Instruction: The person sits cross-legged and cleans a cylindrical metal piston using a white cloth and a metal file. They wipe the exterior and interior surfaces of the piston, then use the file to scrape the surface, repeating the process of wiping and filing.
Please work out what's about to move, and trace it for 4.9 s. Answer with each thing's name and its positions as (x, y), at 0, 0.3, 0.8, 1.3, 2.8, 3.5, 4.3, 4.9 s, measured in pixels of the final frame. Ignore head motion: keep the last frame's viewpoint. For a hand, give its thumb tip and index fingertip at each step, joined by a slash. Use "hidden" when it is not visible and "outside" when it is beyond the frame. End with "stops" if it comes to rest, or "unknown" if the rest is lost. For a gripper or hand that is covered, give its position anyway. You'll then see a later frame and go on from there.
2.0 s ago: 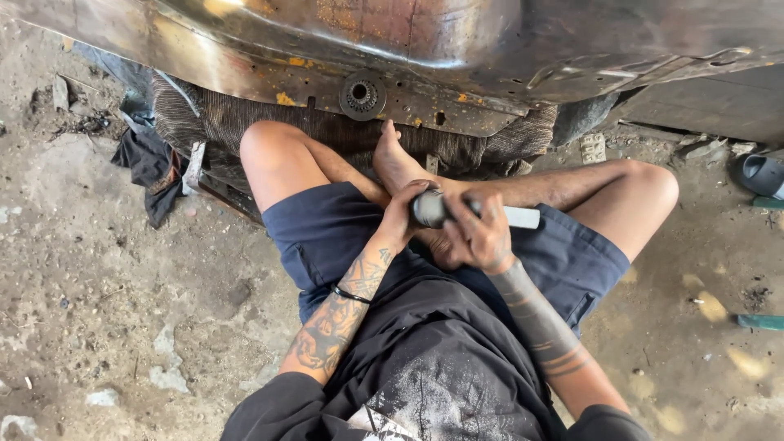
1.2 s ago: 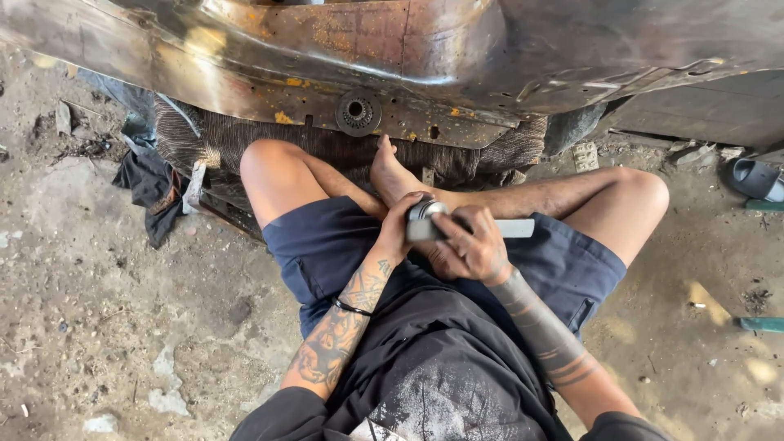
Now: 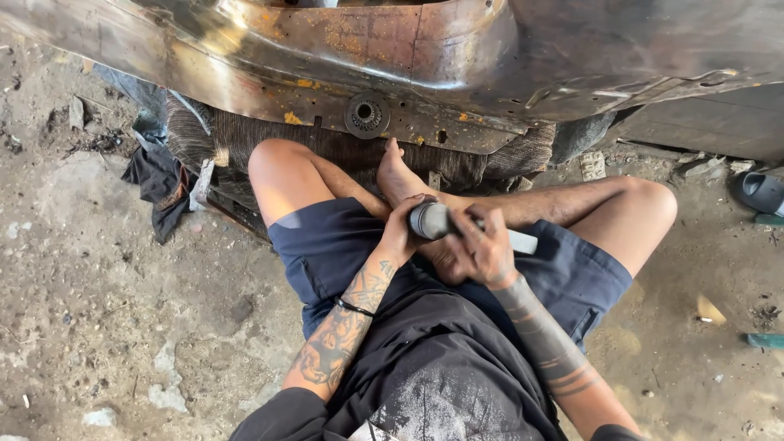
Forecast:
flat metal file: (485, 232) (477, 238) (480, 236) (479, 235) (477, 227) (470, 234) stops
left hand: (424, 196)/(435, 198) (424, 195)/(436, 197) (424, 196)/(437, 198) (423, 195)/(435, 197) (413, 195)/(416, 207) (414, 194)/(419, 205) stops

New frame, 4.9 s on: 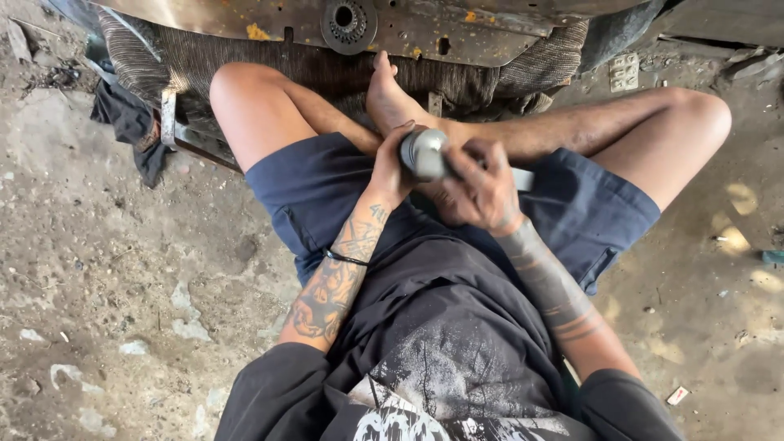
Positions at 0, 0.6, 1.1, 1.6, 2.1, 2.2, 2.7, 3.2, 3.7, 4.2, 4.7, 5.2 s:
cylindrical metal piston: (421, 151) (427, 158) (422, 155) (418, 159) (422, 151) (420, 154) (425, 153) (423, 151) (425, 154) (423, 148) (412, 152) (491, 217)
flat metal file: (475, 170) (487, 163) (490, 157) (494, 161) (490, 161) (490, 154) (489, 160) (483, 166) (479, 174) (493, 161) (496, 154) (632, 230)
left hand: (414, 121)/(424, 128) (420, 129)/(431, 136) (417, 126)/(424, 135) (417, 125)/(425, 135) (416, 120)/(423, 132) (417, 119)/(422, 131) (420, 125)/(429, 131) (418, 121)/(430, 130) (419, 122)/(427, 130) (421, 122)/(427, 131) (410, 118)/(414, 124) (506, 175)/(523, 188)
right hand: (446, 180)/(447, 147) (453, 177)/(452, 142) (456, 166)/(460, 133) (462, 170)/(464, 136) (460, 163)/(464, 131) (460, 157)/(466, 124) (457, 163)/(465, 131) (454, 167)/(458, 136) (454, 178)/(452, 146) (458, 176)/(457, 139) (462, 168)/(460, 150) (575, 245)/(578, 201)

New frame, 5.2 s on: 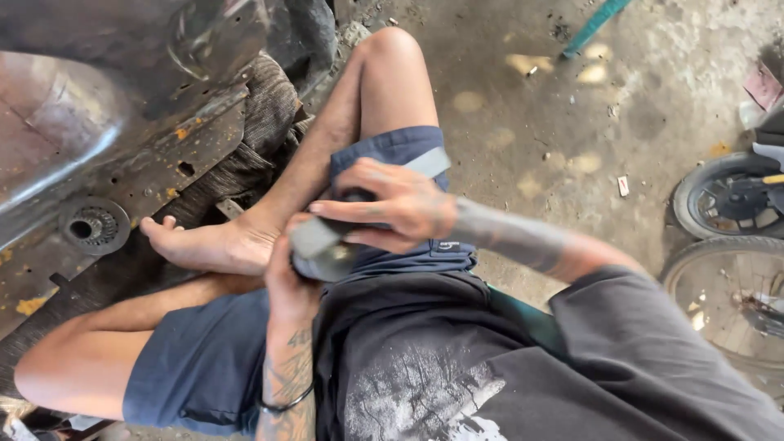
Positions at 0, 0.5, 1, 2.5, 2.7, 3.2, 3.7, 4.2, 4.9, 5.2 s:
cylindrical metal piston: (325, 256) (355, 237) (232, 223) (194, 243) (208, 233) (193, 232) (170, 245) (205, 235) (229, 220) (254, 234)
flat metal file: (370, 200) (413, 177) (248, 172) (181, 235) (184, 214) (168, 230) (165, 226) (191, 230) (226, 186) (282, 196)
left hand: (299, 222)/(323, 215) (334, 193)/(357, 191) (202, 208)/(165, 215) (157, 232)/(170, 226) (177, 229)/(192, 225) (139, 228)/(155, 223) (112, 235)/(136, 227) (168, 224)/(182, 223) (195, 200)/(221, 206) (220, 216)/(264, 215)
right hand: (349, 247)/(315, 221) (403, 223)/(371, 196) (245, 203)/(211, 177) (158, 256)/(128, 225) (161, 237)/(142, 206) (154, 249)/(126, 220) (140, 254)/(108, 227) (169, 245)/(146, 216) (198, 219)/(168, 192) (254, 239)/(220, 217)

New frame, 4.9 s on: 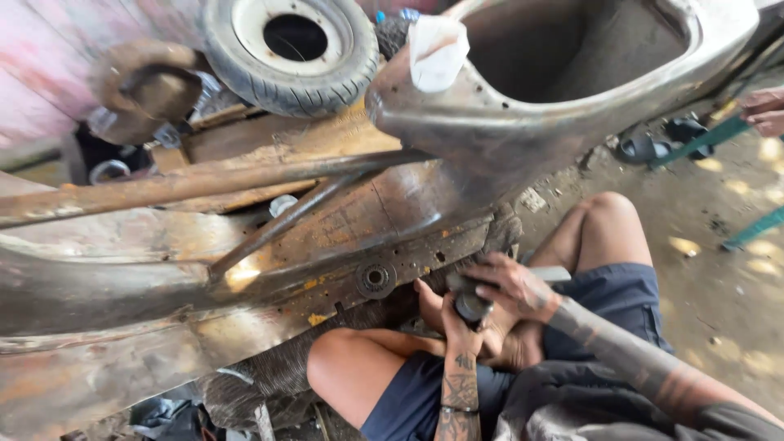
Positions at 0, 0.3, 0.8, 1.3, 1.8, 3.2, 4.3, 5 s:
cylindrical metal piston: (472, 305) (479, 322) (501, 358) (509, 319) (460, 321) (463, 316) (479, 327) (463, 325)
flat metal file: (508, 278) (546, 295) (568, 305) (580, 314) (540, 305) (486, 302) (494, 309) (497, 309)
left hand: (453, 284)/(469, 293) (458, 301)/(491, 310) (489, 335)/(497, 335) (493, 298)/(504, 297) (438, 307)/(425, 293) (438, 303)/(451, 300) (453, 300)/(470, 310) (439, 302)/(456, 310)
right hand: (480, 295)/(463, 272) (516, 321)/(496, 298) (545, 327)/(534, 311) (556, 331)/(549, 312) (522, 326)/(511, 305) (511, 320)/(490, 290) (514, 316)/(496, 299) (515, 317)/(507, 308)

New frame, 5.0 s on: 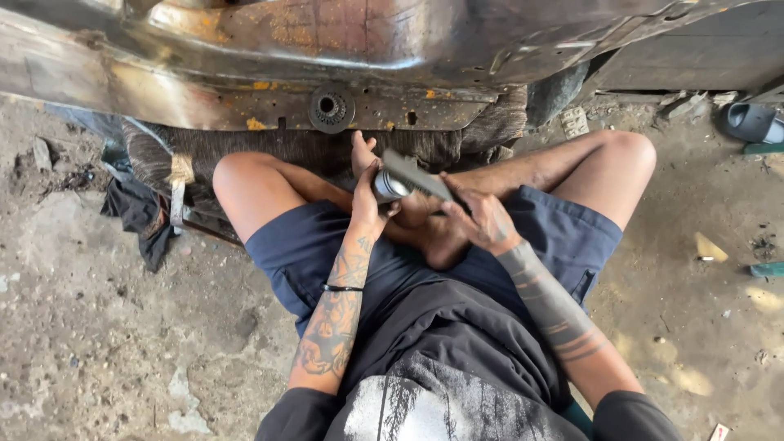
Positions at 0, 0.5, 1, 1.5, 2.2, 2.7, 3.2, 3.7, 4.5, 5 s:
cylindrical metal piston: (390, 186) (391, 181) (396, 191) (392, 185) (391, 176) (384, 180) (401, 192) (399, 204) (368, 177) (371, 175)
flat metal file: (431, 186) (501, 113) (469, 111) (447, 104) (542, 156) (419, 207) (406, 215) (426, 211) (474, 104) (487, 117)
left hand: (376, 151)/(389, 168) (374, 160)/(384, 175) (376, 174)/(391, 176) (373, 168)/(388, 172) (374, 157)/(385, 168) (369, 149)/(379, 165) (378, 156)/(395, 163) (398, 178)/(404, 184) (350, 154)/(360, 161) (351, 155)/(370, 157)
right hand: (442, 201)/(445, 192) (510, 129)/(503, 101) (487, 125)/(479, 103) (471, 117)/(464, 97) (558, 165)/(552, 144) (445, 232)/(436, 213) (422, 247)/(426, 220) (437, 244)/(436, 221) (490, 114)/(489, 104) (508, 128)/(510, 103)

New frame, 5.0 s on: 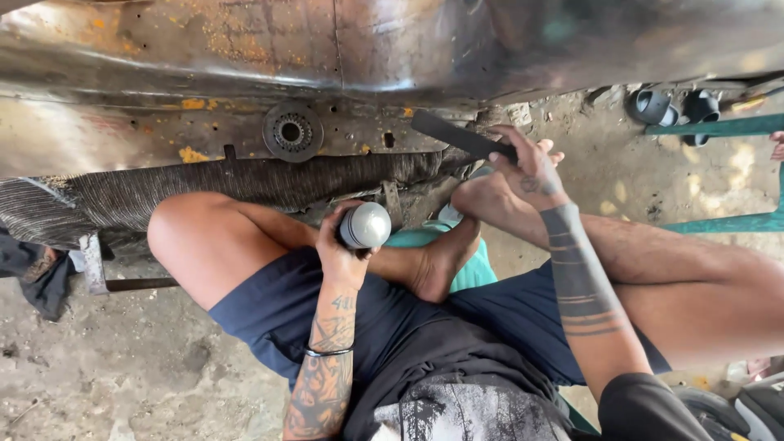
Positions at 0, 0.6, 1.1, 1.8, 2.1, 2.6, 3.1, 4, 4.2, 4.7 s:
cylindrical metal piston: (364, 227) (354, 221) (366, 231) (379, 227) (381, 224) (369, 221) (372, 222) (371, 214) (376, 224) (353, 214)
flat metal file: (469, 141) (495, 172) (508, 180) (492, 178) (502, 173) (592, 163) (576, 165) (481, 205) (435, 226) (498, 176)
left hand: (338, 206)/(358, 205) (333, 205)/(343, 209) (351, 208)/(358, 212) (369, 203)/(371, 211) (372, 199)/(375, 210) (359, 202)/(360, 218) (360, 201)/(362, 219) (356, 199)/(362, 207) (360, 204)/(366, 208) (329, 210)/(333, 217)
right hand: (491, 155)/(493, 127) (496, 190)/(497, 181) (492, 207)/(507, 190) (477, 186)/(492, 173) (485, 196)/(499, 171) (553, 199)/(573, 172) (536, 201)/(558, 174) (473, 219)/(463, 228) (426, 246)/(422, 242) (473, 232)/(506, 187)

